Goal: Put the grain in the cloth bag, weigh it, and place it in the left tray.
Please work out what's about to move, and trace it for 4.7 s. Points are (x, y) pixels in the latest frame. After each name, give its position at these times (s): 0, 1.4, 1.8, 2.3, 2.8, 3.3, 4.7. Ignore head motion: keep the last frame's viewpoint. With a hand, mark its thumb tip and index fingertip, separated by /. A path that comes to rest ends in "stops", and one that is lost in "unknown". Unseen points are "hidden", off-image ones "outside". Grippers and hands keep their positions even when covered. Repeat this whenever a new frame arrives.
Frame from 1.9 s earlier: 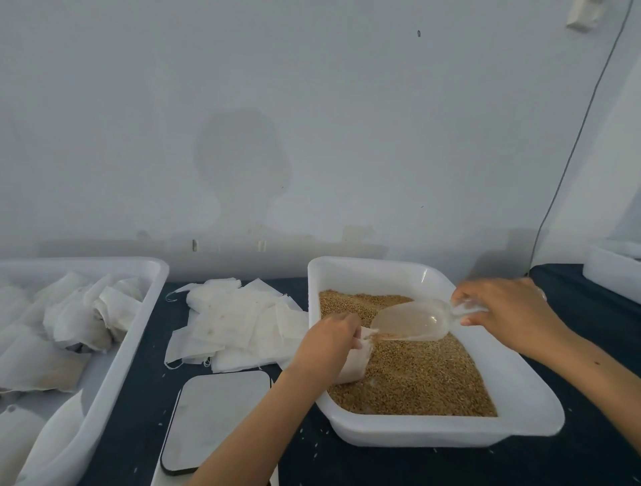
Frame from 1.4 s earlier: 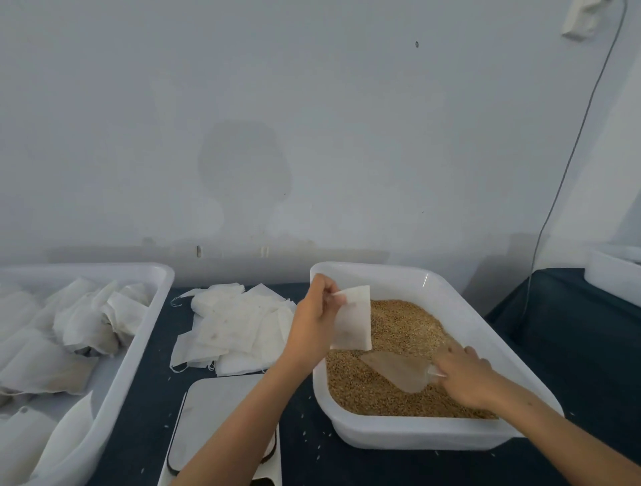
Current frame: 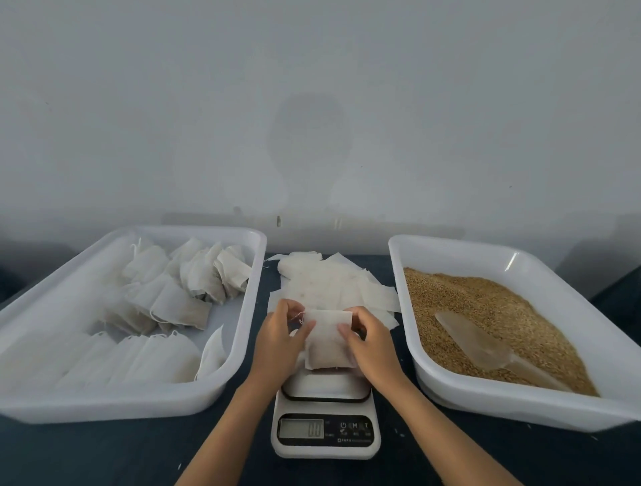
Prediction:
white drawstring cloth bag: (329, 340) (333, 345) (269, 284) (107, 299) (82, 323) hidden hidden
left hand: (312, 320)/(302, 309) (333, 311)/(316, 290) (263, 253)/(252, 254) (94, 276)/(83, 268) (59, 313)/(69, 299) (59, 298)/(70, 269) (402, 266)/(401, 263)
right hand: (338, 324)/(338, 322) (331, 309)/(342, 325) (261, 246)/(283, 264) (128, 284)/(118, 275) (86, 341)/(84, 345) (114, 303)/(106, 304) (452, 251)/(451, 264)

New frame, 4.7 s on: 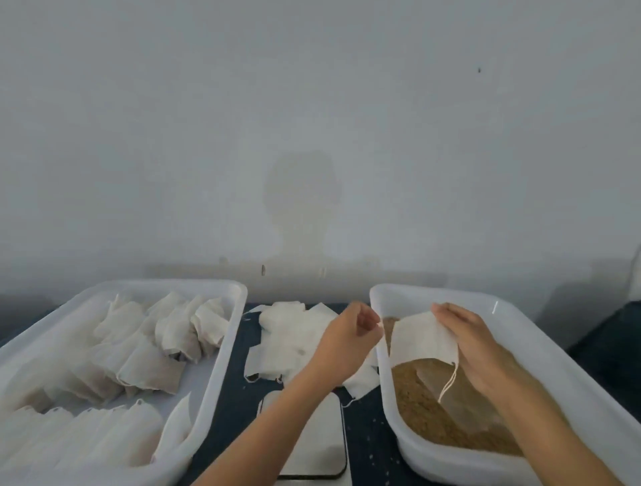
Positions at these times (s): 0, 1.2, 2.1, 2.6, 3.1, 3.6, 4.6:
clear plastic scoop: (469, 406) (469, 406) (469, 406) (469, 406) (485, 415) (480, 410) (525, 407)
white drawstring cloth bag: (423, 341) (461, 400) (458, 393) (463, 393) (454, 378) (437, 361) (438, 356)
left hand: (379, 325)/(377, 322) (460, 362)/(470, 390) (462, 371)/(463, 385) (451, 367)/(462, 369) (457, 379)/(460, 378) (438, 344)/(440, 343) (432, 355)/(443, 350)
right hand: (428, 308)/(427, 322) (452, 364)/(448, 375) (454, 367)/(443, 377) (465, 368)/(469, 388) (487, 423)/(496, 409) (498, 407)/(496, 399) (541, 390)/(526, 390)

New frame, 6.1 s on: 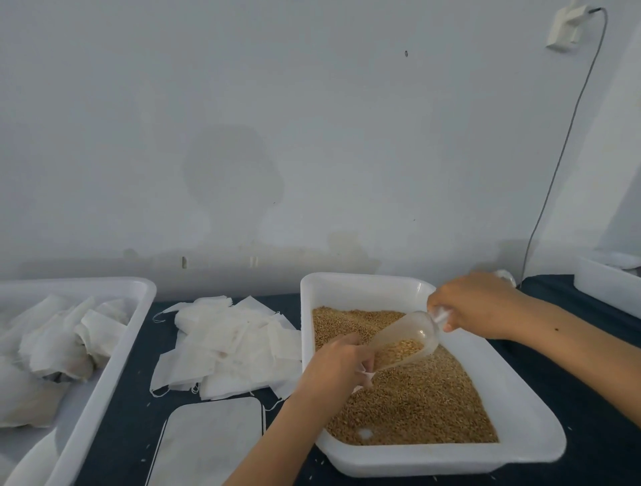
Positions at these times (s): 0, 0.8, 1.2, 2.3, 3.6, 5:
clear plastic scoop: (416, 334) (399, 390) (400, 401) (419, 349) (401, 397) (401, 397)
white drawstring cloth bag: (363, 376) (352, 360) (352, 362) (353, 372) (405, 361) (377, 385)
left hand: (373, 371)/(369, 363) (349, 344)/(356, 339) (346, 346)/(356, 339) (352, 352)/(356, 344) (371, 350)/(377, 355) (382, 352)/(384, 354)
right hand: (437, 320)/(427, 315) (411, 381)/(403, 378) (420, 403)/(408, 397) (447, 360)/(451, 359) (412, 379)/(412, 369) (381, 368)/(383, 367)

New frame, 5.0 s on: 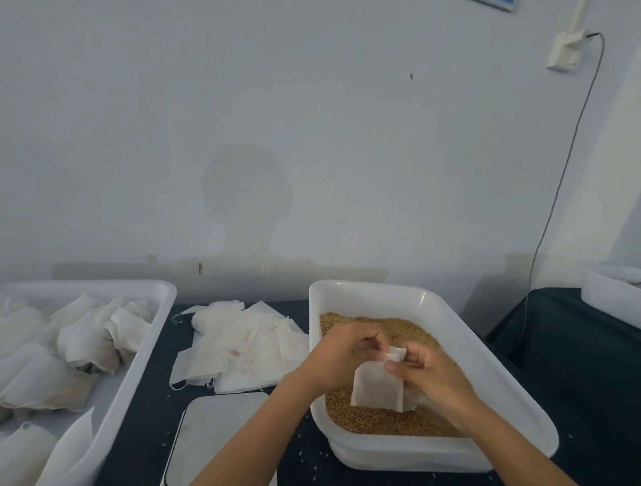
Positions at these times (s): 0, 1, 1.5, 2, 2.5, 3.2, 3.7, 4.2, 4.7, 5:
white drawstring cloth bag: (379, 383) (231, 411) (231, 412) (231, 412) (232, 411) (268, 345) (394, 352) (412, 366) (407, 368) (390, 373)
left hand: (383, 351)/(384, 353) (214, 384)/(205, 402) (185, 380)/(188, 373) (172, 389)/(177, 383) (224, 362)/(236, 355) (263, 323)/(254, 330) (368, 334)/(364, 332) (390, 348)/(380, 366) (381, 350)/(372, 365) (394, 341)/(388, 352)
right hand: (382, 367)/(384, 366) (237, 384)/(247, 385) (261, 375)/(263, 361) (275, 378)/(276, 369) (252, 382)/(255, 370) (258, 375)/(286, 340) (391, 364)/(401, 347) (415, 373)/(422, 357) (410, 372)/(416, 357) (391, 387)/(395, 366)

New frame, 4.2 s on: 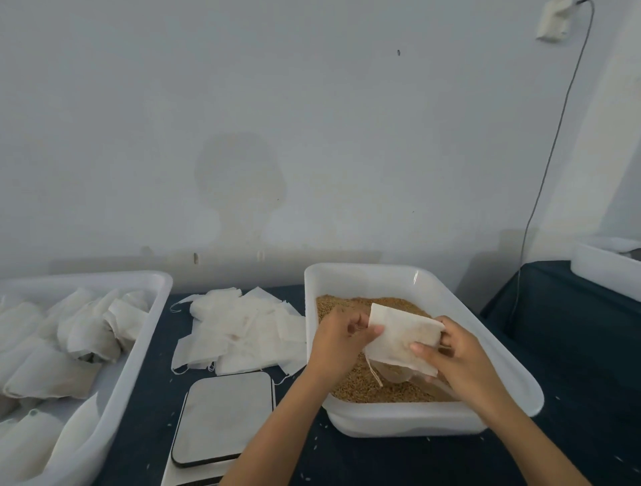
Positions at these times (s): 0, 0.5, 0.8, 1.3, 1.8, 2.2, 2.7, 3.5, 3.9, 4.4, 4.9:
white drawstring cloth bag: (404, 339) (400, 341) (383, 346) (371, 336) (260, 368) (234, 387) (237, 389) (239, 388) (165, 329) outside outside
left hand: (382, 323)/(373, 340) (374, 326)/(366, 341) (386, 316)/(380, 326) (359, 313)/(350, 302) (237, 337)/(233, 347) (213, 361)/(206, 361) (177, 370)/(177, 365) (242, 369)/(216, 352) (171, 309)/(151, 310) outside outside
right hand: (407, 345)/(413, 330) (403, 345)/(408, 330) (385, 359)/(388, 340) (367, 327)/(375, 317) (246, 352)/(269, 359) (226, 371)/(243, 363) (272, 364)/(276, 351) (239, 365)/(247, 346) (169, 305)/(177, 288) outside outside

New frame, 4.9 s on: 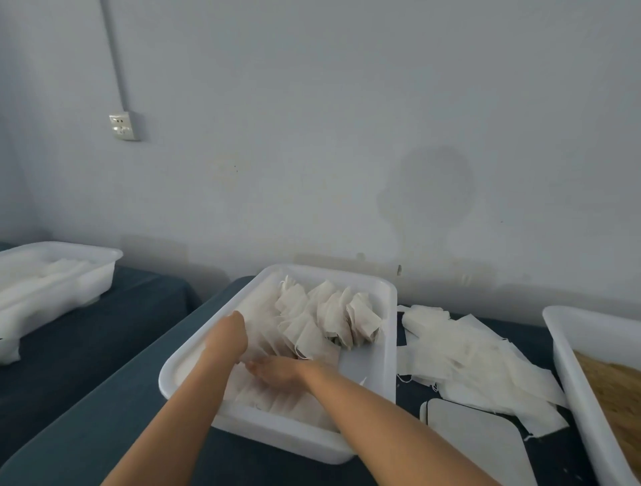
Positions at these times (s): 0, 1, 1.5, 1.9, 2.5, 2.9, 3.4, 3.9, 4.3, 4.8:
white drawstring cloth bag: hidden (450, 353) (511, 320) outside outside outside outside outside outside outside
left hand: (232, 331)/(235, 327) (403, 316)/(402, 314) (470, 318)/(471, 316) outside outside outside outside outside outside outside
right hand: (248, 360)/(247, 359) (458, 357)/(458, 346) (523, 308)/(538, 322) outside outside outside outside outside outside outside

